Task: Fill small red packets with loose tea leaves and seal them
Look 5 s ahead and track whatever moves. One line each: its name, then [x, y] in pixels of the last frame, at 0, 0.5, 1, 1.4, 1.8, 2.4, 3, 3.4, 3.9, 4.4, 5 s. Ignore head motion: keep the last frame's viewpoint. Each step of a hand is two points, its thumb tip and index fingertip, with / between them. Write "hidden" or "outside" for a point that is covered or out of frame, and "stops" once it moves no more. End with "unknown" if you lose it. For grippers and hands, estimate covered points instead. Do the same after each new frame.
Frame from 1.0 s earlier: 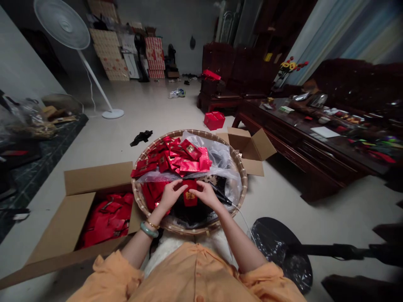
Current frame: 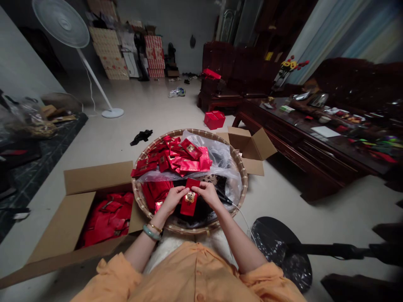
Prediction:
red foil tea packet with gold label: [190, 197] [190, 196] [190, 206] [189, 200] [187, 199] [187, 197] [188, 198] [186, 196] [190, 198] [191, 196] [203, 204]
black corded handheld heat sealer: [221, 195] [221, 195] [221, 195] [215, 194] [216, 194] [216, 194] [210, 183] [213, 193] [224, 199] stops
left hand: [191, 189]/[191, 191] [196, 201]/[194, 191] [200, 202]/[199, 199] [196, 196]/[195, 193] [195, 196]/[193, 192] [194, 192]/[191, 191] [196, 196]/[193, 192] [192, 203]/[191, 192] [185, 189]/[193, 190] [193, 185]/[195, 179] [197, 188]/[191, 191]
right hand: [192, 188]/[192, 189] [193, 185]/[196, 189] [190, 185]/[193, 190] [213, 196]/[215, 187] [210, 197]/[218, 183] [218, 200]/[218, 193] [208, 188]/[208, 177] [214, 199]/[213, 188] [193, 199]/[191, 193] [194, 189]/[194, 188] [195, 181]/[199, 178]

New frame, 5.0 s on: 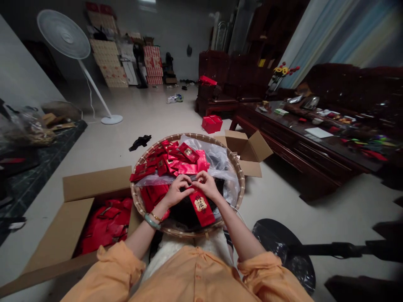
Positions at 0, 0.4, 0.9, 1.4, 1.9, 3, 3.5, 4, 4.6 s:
red foil tea packet with gold label: [201, 206] [205, 208] [201, 185] [206, 186] [199, 187] [189, 185] [196, 185] [194, 185] [199, 181]
left hand: [194, 190]/[189, 193] [197, 192]/[197, 195] [191, 179]/[193, 182] [201, 190]/[204, 195] [184, 186]/[189, 182] [185, 187]/[188, 182] stops
right hand: [192, 183]/[197, 180] [202, 175]/[198, 178] [219, 186]/[206, 179] [224, 180]/[212, 182] [208, 182]/[201, 178] [181, 197]/[182, 183] [194, 185]/[194, 178] [189, 186]/[191, 174] [205, 177]/[201, 172]

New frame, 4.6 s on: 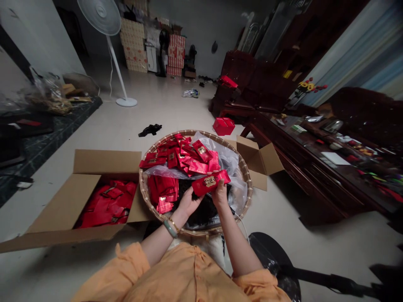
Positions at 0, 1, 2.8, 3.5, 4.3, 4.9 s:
red foil tea packet with gold label: [211, 182] [203, 182] [207, 185] [192, 187] [188, 177] [192, 175]
left hand: [195, 185]/[196, 183] [192, 184]/[194, 180] [197, 186]/[196, 187] [191, 189]/[195, 183] [190, 165]/[193, 170] [185, 162]/[196, 163]
right hand: [222, 180]/[215, 174] [216, 180]/[204, 175] [225, 182]/[220, 176] [197, 194]/[195, 191] [198, 190]/[197, 189] [196, 187]/[195, 185]

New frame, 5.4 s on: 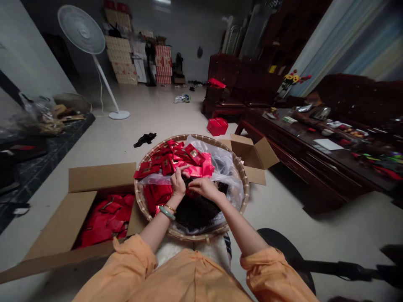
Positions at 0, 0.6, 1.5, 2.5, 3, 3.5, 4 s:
red foil tea packet with gold label: [186, 182] [186, 180] [184, 185] [186, 190] [189, 190] [190, 189] [188, 193]
left hand: [177, 167]/[188, 167] [181, 169]/[185, 161] [183, 183]/[184, 184] [182, 190]/[186, 191] [185, 190]/[189, 191] [185, 191]/[188, 191] [181, 200]/[187, 195]
right hand: [190, 189]/[187, 190] [191, 186]/[190, 187] [195, 200]/[192, 194] [198, 195]/[197, 190] [193, 185]/[187, 181] [198, 184]/[195, 182] [192, 202]/[189, 201]

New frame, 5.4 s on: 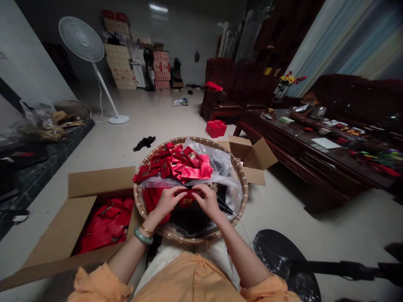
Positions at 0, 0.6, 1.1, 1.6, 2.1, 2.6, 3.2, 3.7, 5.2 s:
red foil tea packet with gold label: [187, 198] [189, 205] [190, 208] [189, 210] [189, 210] [188, 217] [190, 209] stops
black corded handheld heat sealer: [222, 204] [222, 204] [222, 204] [216, 199] [212, 193] [201, 199] [204, 195] stops
left hand: [185, 193]/[186, 188] [189, 191]/[189, 190] [196, 199]/[196, 195] [197, 201]/[197, 198] [197, 202]/[197, 200] [198, 207]/[199, 203] [195, 214]/[195, 208] [196, 206]/[195, 204] [194, 195]/[196, 200]
right hand: [193, 194]/[192, 189] [193, 192]/[197, 193] [195, 194]/[197, 195] [216, 204]/[217, 194] [210, 203]/[209, 190] [203, 205]/[200, 197] [206, 200]/[203, 193] stops

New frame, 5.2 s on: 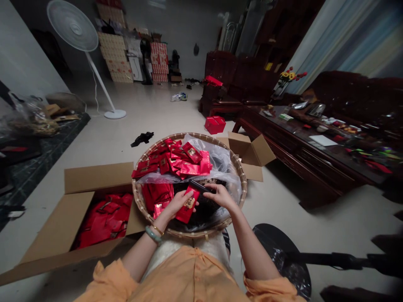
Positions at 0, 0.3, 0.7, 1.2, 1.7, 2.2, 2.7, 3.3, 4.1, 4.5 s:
red foil tea packet with gold label: [188, 205] [187, 204] [187, 205] [187, 203] [192, 209] [192, 212] [189, 169] [190, 174] [184, 166] [182, 160]
black corded handheld heat sealer: [203, 189] [202, 190] [202, 190] [213, 197] [212, 198] [211, 200] stops
red foil tea packet with gold label: hidden hidden hidden hidden hidden hidden [163, 196] [162, 195] [162, 195] [174, 193]
left hand: [194, 191]/[196, 196] [186, 187]/[196, 197] [188, 188]/[196, 198] [188, 188]/[195, 197] [192, 191]/[199, 198] [188, 189]/[193, 192] [162, 195]/[158, 187] [157, 194]/[156, 186] [158, 187]/[160, 184] [172, 182]/[172, 177]
right hand: [204, 195]/[202, 188] [203, 194]/[201, 188] [203, 194]/[201, 188] [213, 205]/[211, 194] [200, 192]/[200, 193] [196, 191]/[199, 191] [201, 175]/[203, 169] [195, 191]/[194, 189] [188, 171]/[191, 162] [177, 187]/[175, 173]

